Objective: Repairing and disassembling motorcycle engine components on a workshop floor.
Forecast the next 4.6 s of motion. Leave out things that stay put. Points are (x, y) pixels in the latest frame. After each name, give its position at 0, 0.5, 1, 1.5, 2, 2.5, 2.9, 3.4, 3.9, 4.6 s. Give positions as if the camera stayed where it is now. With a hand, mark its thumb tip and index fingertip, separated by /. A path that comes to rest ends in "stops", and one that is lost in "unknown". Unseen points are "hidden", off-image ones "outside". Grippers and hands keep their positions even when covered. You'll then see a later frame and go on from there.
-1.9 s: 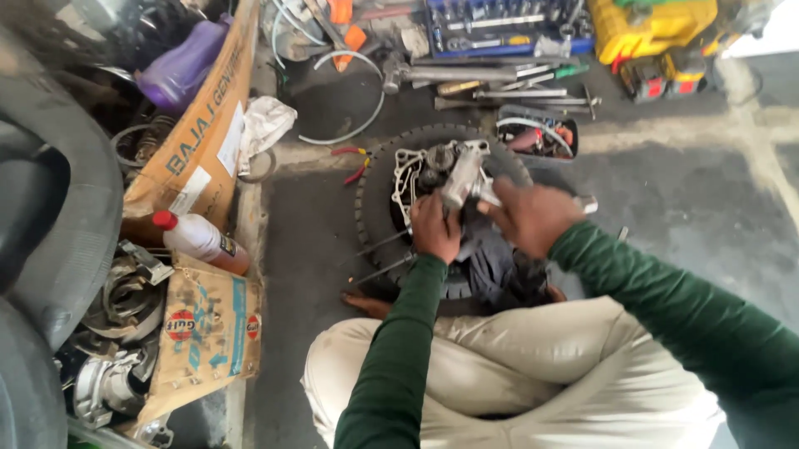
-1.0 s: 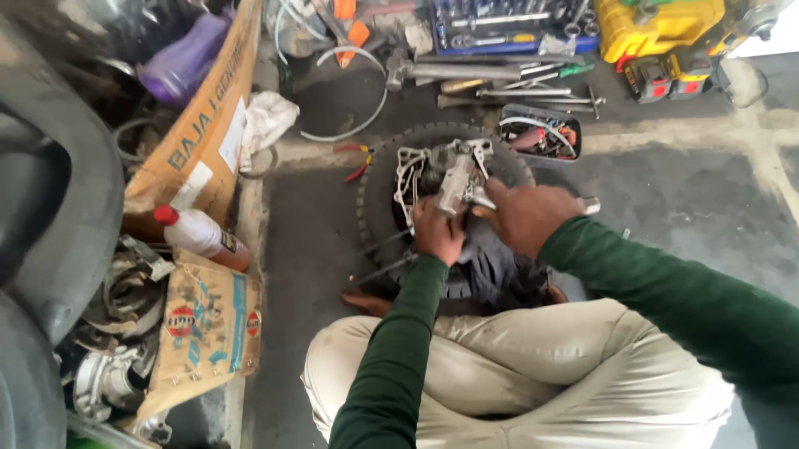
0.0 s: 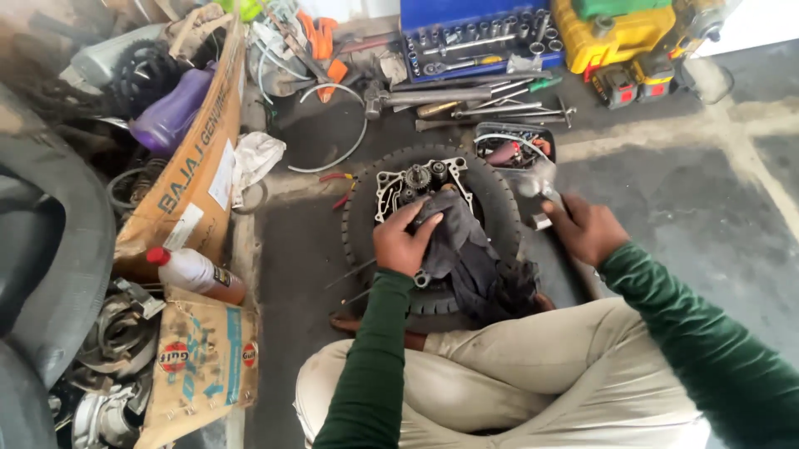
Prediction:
silver metal hammer: (539, 188) (561, 208) (551, 231) (547, 241) (547, 241) (548, 212) (510, 195) (427, 189) (416, 198) (394, 202)
dark grey cloth: (472, 256) (560, 276) (526, 287) stops
left hand: (438, 214)/(423, 196) (559, 256)/(552, 240) (470, 264)/(445, 269) (395, 255)/(386, 247) (403, 247)/(395, 264) (402, 249)/(394, 267) (411, 257)/(409, 268) (409, 254)/(404, 263) stops
right hand: (547, 205)/(561, 208) (563, 221)/(578, 218) (563, 249)/(574, 238) (567, 257)/(570, 246) (561, 258)/(568, 247) (554, 232)/(570, 218) (508, 221)/(520, 216) (445, 212)/(424, 176) (438, 221)/(410, 190) (420, 230)/(386, 203)

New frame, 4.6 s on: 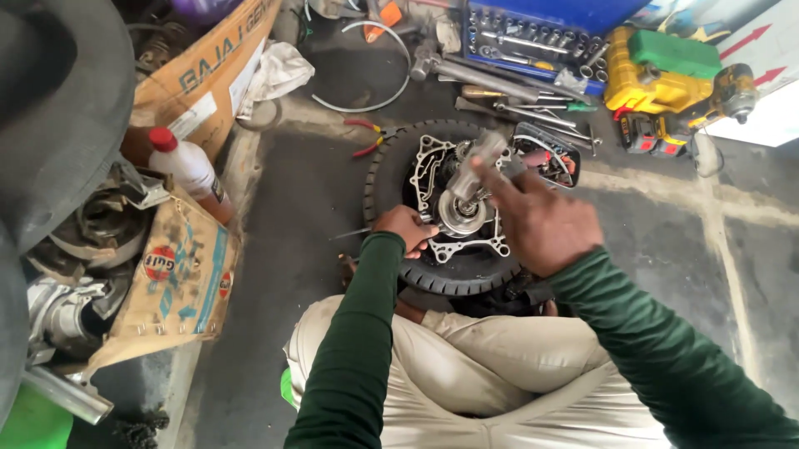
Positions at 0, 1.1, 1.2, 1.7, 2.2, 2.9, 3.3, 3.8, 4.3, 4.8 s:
silver metal hammer: (482, 168) (558, 254) (555, 257) (545, 261) (546, 265) (552, 262) (550, 264) (550, 271) (545, 277) (559, 266)
steel crankshaft with connecting rod: (462, 212) (472, 206) (472, 206) (477, 205) (474, 204) (479, 201) (481, 205) (472, 221) (455, 221) (449, 198)
left hand: (436, 230)/(422, 237) (461, 220)/(442, 210) (459, 224)/(439, 216) (487, 210)/(476, 186) (495, 194)/(495, 187) (510, 212)/(510, 203) (517, 211)/(515, 208) (520, 224)/(511, 221) (502, 219)/(484, 203) (332, 263)/(323, 249)
right hand: (496, 207)/(476, 166) (565, 268)/(567, 239) (562, 269)/(566, 242) (553, 276)/(559, 258) (557, 283)/(561, 266) (561, 279)/(563, 262) (558, 283)/(563, 266) (562, 292)/(562, 276) (563, 290)/(562, 280) (544, 253)/(544, 256)

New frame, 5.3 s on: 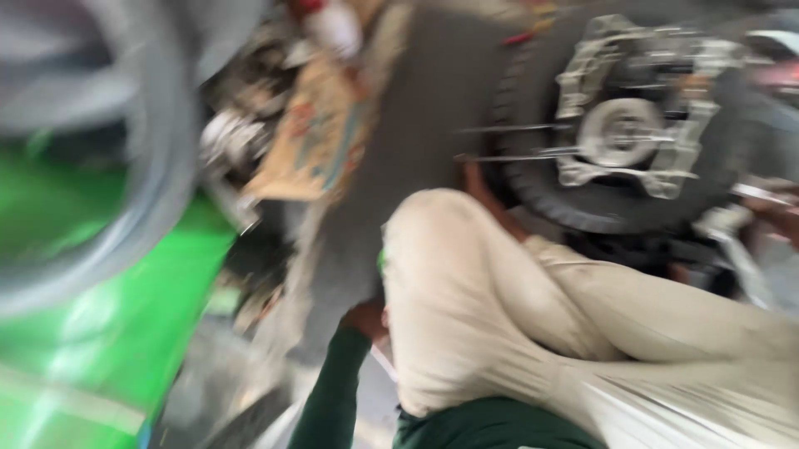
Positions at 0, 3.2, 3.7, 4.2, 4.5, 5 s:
red and yellow handled pliers: (534, 25) (534, 25) (534, 25) (534, 25) (534, 25) (538, 69)
right hand: (743, 205)/(752, 204) (698, 438)/(711, 425) (769, 386)/(777, 368) unknown

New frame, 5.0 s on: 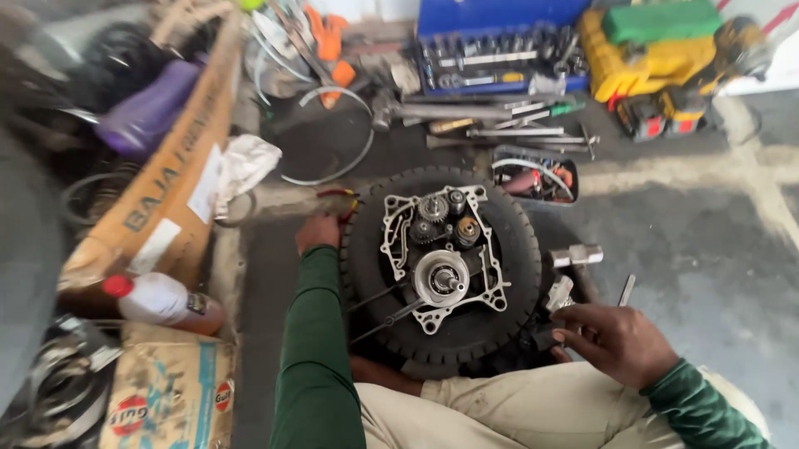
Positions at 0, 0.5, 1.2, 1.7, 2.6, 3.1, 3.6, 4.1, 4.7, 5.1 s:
red and yellow handled pliers: (343, 202) (316, 224) (554, 291) (533, 294) (505, 309) (489, 300) (519, 282) (494, 291) (490, 292) (480, 307)
left hand: (341, 224)/(332, 217) (309, 231)/(308, 233) (474, 314)/(485, 314) (449, 294)/(448, 289) (491, 342)/(481, 318) (472, 324)/(462, 300) (472, 316)/(454, 280) (456, 300)/(451, 279) stops
right hand: (556, 337)/(553, 318) (578, 326)/(579, 312) (542, 328)/(507, 302) (546, 347)/(512, 288) (481, 353)/(524, 238) (465, 316)/(487, 310) (523, 284)/(521, 238) (497, 296)/(486, 279) (493, 293)/(480, 278) (462, 301)/(447, 302)

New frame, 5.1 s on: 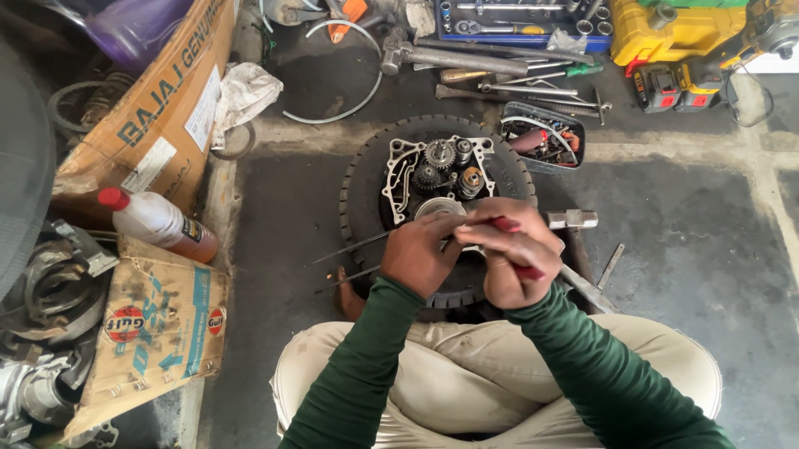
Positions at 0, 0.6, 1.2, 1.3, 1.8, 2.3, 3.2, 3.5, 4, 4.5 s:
red and yellow handled pliers: (499, 237) (557, 222) (643, 147) (617, 154) (575, 183) (556, 214) (511, 254) (536, 225) (624, 167) (600, 195)
left hand: (466, 236)/(464, 220) (468, 235)/(464, 220) (474, 238)/(471, 222) (474, 239)/(471, 223) (477, 241)/(475, 226) (480, 238)/(478, 224) (472, 244)/(474, 226) (478, 241)/(479, 225) (481, 242)/(479, 228) (480, 227)/(476, 216)
right hand: (480, 231)/(466, 229) (565, 203)/(550, 224) (624, 164)/(625, 120) (608, 168)/(605, 129) (585, 177)/(583, 140) (546, 221)/(533, 211) (493, 257)/(472, 253) (554, 244)/(509, 234) (620, 177)/(597, 167) (597, 202)/(599, 198)

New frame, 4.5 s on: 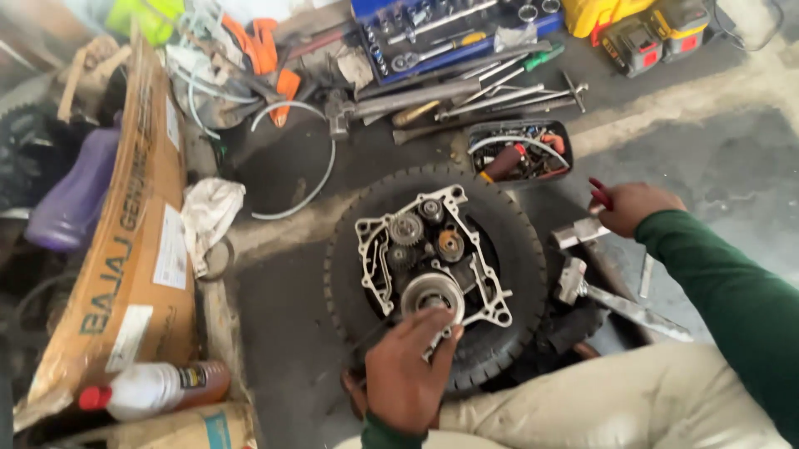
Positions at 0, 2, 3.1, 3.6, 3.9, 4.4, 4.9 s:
red and yellow handled pliers: (601, 197) (634, 277) stops
steel crankshaft with connecting rod: (432, 301) hidden (426, 368) (426, 368) (426, 368) (426, 368) (441, 366)
right hand: (598, 210)/(600, 201) outside unknown

